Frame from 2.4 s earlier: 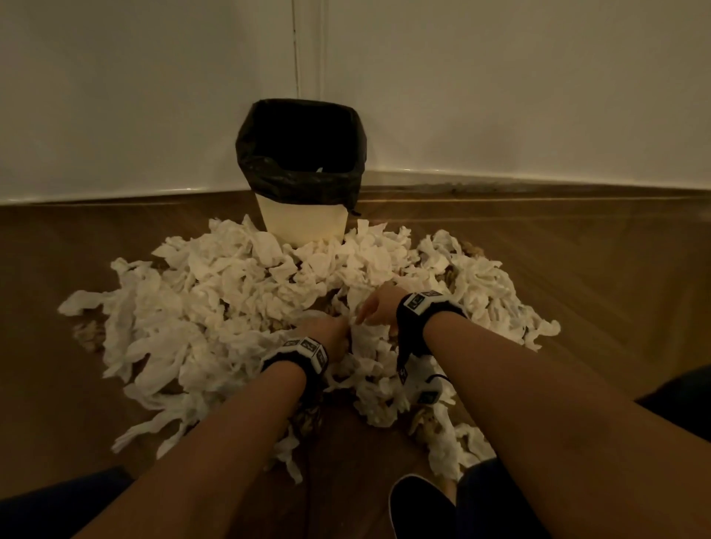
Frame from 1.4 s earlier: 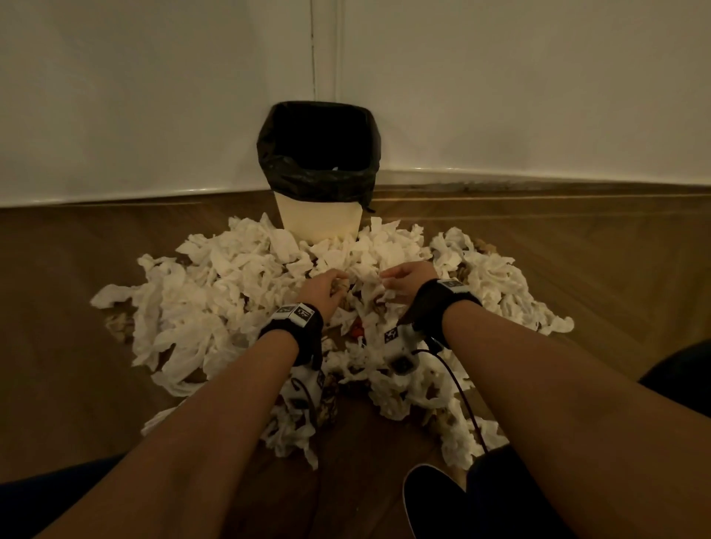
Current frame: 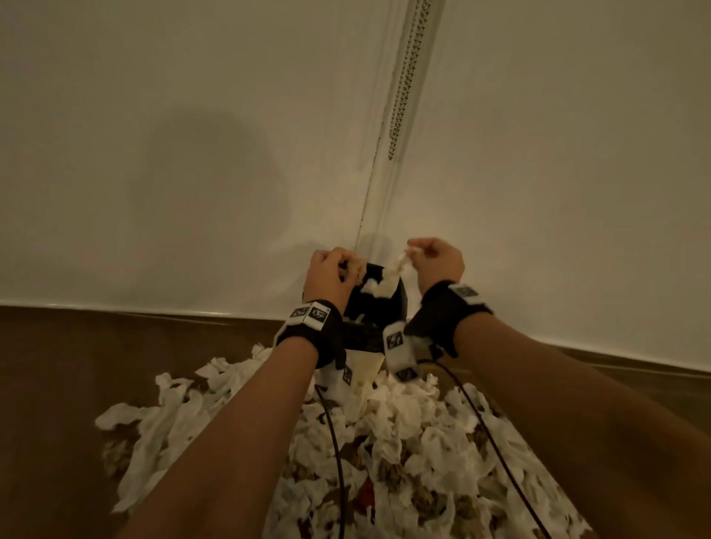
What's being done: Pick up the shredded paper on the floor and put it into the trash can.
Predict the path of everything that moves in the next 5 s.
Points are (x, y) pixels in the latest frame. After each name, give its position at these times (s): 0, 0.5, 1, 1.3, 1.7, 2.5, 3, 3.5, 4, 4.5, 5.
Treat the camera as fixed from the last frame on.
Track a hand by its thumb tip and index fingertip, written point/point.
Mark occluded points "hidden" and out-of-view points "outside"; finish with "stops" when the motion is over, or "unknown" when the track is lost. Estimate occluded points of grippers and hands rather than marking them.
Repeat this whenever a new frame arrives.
small cream paper wad: hidden hidden hidden hidden hidden (384, 410) (358, 297) (352, 278) (352, 305) hidden hidden
tan crumpled paper scrap: hidden hidden hidden hidden hidden (435, 429) (433, 291) (414, 289) hidden hidden hidden
left hand: (357, 268)/(355, 261) (360, 309)/(363, 301) (408, 455)/(409, 451) (399, 469)/(402, 453) (392, 466)/(387, 451) (384, 420)/(382, 411) (365, 309)/(355, 291) (362, 287)/(350, 279) (355, 289)/(332, 269) (367, 353)/(375, 364) (352, 451)/(349, 451)
right hand: (412, 249)/(409, 242) (433, 312)/(427, 311) (449, 430)/(443, 436) (424, 493)/(428, 486) (407, 500)/(422, 479) (418, 427)/(425, 420) (432, 293)/(437, 283) (410, 286)/(421, 281) (387, 305)/(399, 292) (407, 344)/(400, 356) (419, 461)/(415, 474)

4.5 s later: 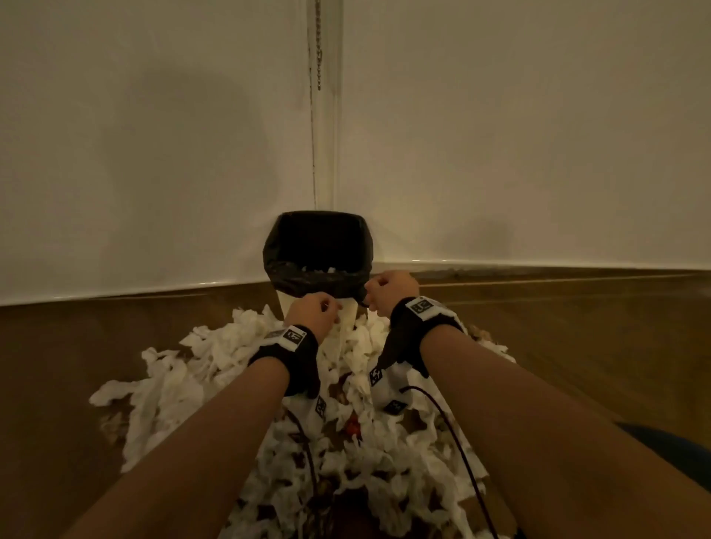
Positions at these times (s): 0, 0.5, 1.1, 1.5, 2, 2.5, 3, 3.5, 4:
white shredded paper piece: hidden hidden hidden hidden (327, 388) (331, 387) (335, 288) (297, 184) (322, 192)
white crumpled paper wad: hidden hidden hidden hidden hidden (389, 385) (403, 280) (418, 214) (436, 199)
left hand: (332, 299)/(341, 308) (333, 389)/(333, 390) (363, 429)/(346, 392) (335, 415)/(335, 413) (320, 387)/(337, 388) (318, 377)/(327, 363) (319, 284)/(327, 273) (325, 183)/(315, 206) (340, 184)/(354, 215)
right hand: (370, 284)/(365, 297) (397, 389)/(393, 400) (382, 402)/(385, 411) (380, 401)/(381, 411) (373, 431)/(380, 411) (385, 375)/(392, 377) (400, 245)/(391, 260) (416, 178)/(427, 215) (428, 180)/(420, 187)

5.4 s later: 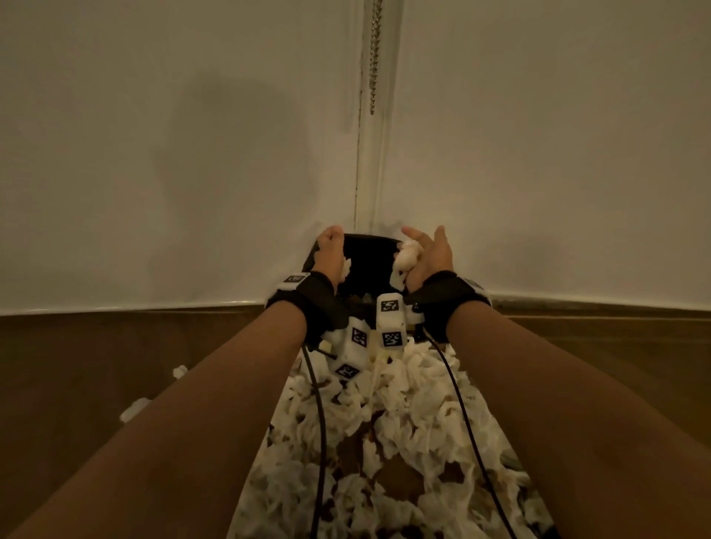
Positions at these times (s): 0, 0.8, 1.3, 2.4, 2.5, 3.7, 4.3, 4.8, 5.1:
small white paper wad: hidden hidden hidden (368, 421) (368, 405) (338, 259) hidden hidden hidden
white shredded paper piece: hidden hidden hidden (413, 440) (414, 419) (393, 255) hidden hidden hidden
left hand: (338, 227)/(337, 231) (385, 387)/(396, 391) (376, 451)/(378, 438) (366, 422)/(368, 414) (363, 402)/(366, 395) (348, 259)/(337, 254) (352, 299)/(356, 312) (380, 444)/(387, 428) unknown
right hand: (438, 226)/(399, 233) (422, 372)/(414, 376) (388, 468)/(399, 455) (394, 466)/(411, 443) (397, 436)/(408, 433) (393, 245)/(399, 250) (408, 283)/(400, 295) (405, 395)/(399, 397) (418, 410)/(418, 403)

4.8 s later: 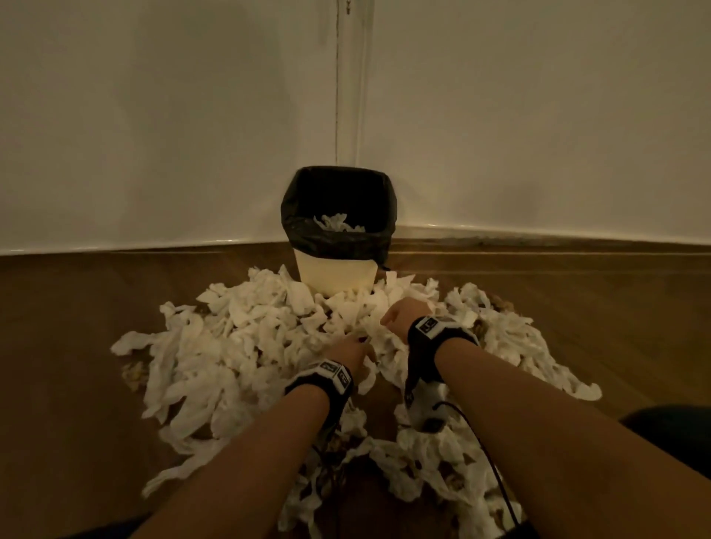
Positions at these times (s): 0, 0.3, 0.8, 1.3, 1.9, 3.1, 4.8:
small white paper wad: hidden hidden hidden (361, 338) (340, 244) hidden hidden
white paper strip: hidden hidden hidden (407, 338) (406, 233) (347, 211) hidden
right hand: (388, 320)/(382, 323) (400, 333)/(400, 329) (395, 367)/(397, 340) (410, 316)/(415, 322) (424, 230)/(433, 222) (412, 186)/(389, 186) (415, 336)/(413, 337)

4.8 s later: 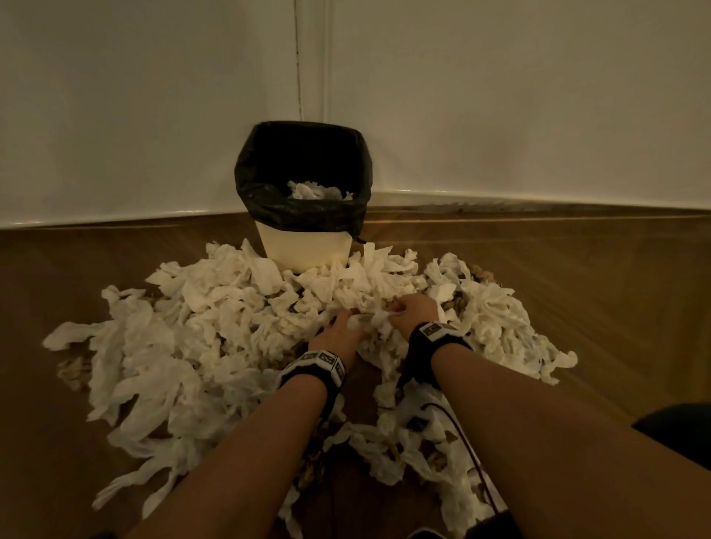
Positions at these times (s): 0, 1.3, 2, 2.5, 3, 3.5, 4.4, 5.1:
white shredded paper clump: hidden (338, 304) (320, 209) (291, 158) (283, 159) (290, 164) (297, 168) hidden
tan crumpled paper scrap: hidden (411, 266) (423, 161) (463, 134) hidden hidden hidden hidden
left hand: (358, 336)/(359, 314) (324, 298)/(345, 294) (300, 208)/(306, 196) (313, 147)/(301, 128) (275, 152)/(296, 132) (201, 84)/(243, 136) (289, 143)/(263, 130) (345, 302)/(355, 304)
right hand: (393, 312)/(391, 313) (400, 270)/(395, 248) (409, 113)/(423, 144) (417, 110)/(419, 131) (403, 80)/(378, 135) (388, 100)/(379, 96) (353, 169)/(365, 153) (388, 299)/(387, 297)

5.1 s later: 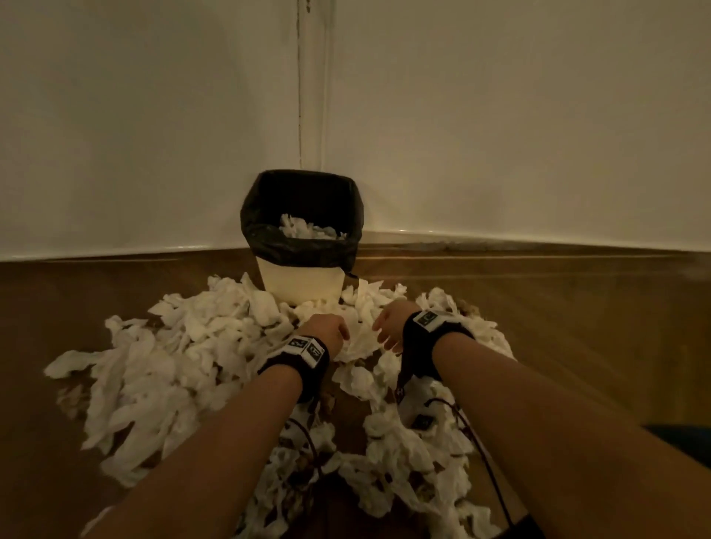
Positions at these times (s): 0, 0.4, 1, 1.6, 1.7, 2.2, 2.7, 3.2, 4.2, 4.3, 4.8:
long white paper piece: hidden (351, 331) (341, 325) (322, 291) (323, 289) (288, 201) (296, 196) hidden hidden hidden hidden
reddish-brown scrap: hidden hidden hidden (369, 323) (369, 305) (357, 199) (341, 207) (339, 215) (336, 231) stops
white shredded paper piece: hidden hidden hidden hidden hidden hidden hidden hidden (368, 391) (364, 389) (330, 363)
left hand: (338, 332)/(347, 335) (342, 351)/(334, 349) (325, 321)/(338, 313) (303, 293)/(311, 273) (304, 275)/(311, 262) (272, 205)/(296, 187) (295, 193)/(294, 178) (318, 212)/(327, 221) (349, 386)/(346, 387) (346, 378)/(346, 375) (326, 321)/(326, 336)
right hand: (378, 330)/(377, 329) (339, 383)/(338, 370) (339, 407)/(336, 394) (360, 331)/(364, 318) (359, 314)/(365, 297) (353, 206)/(355, 194) (337, 206)/(348, 197) (381, 231)/(376, 239) (391, 354)/(392, 354) (391, 352)/(388, 353) (374, 367)/(382, 352)

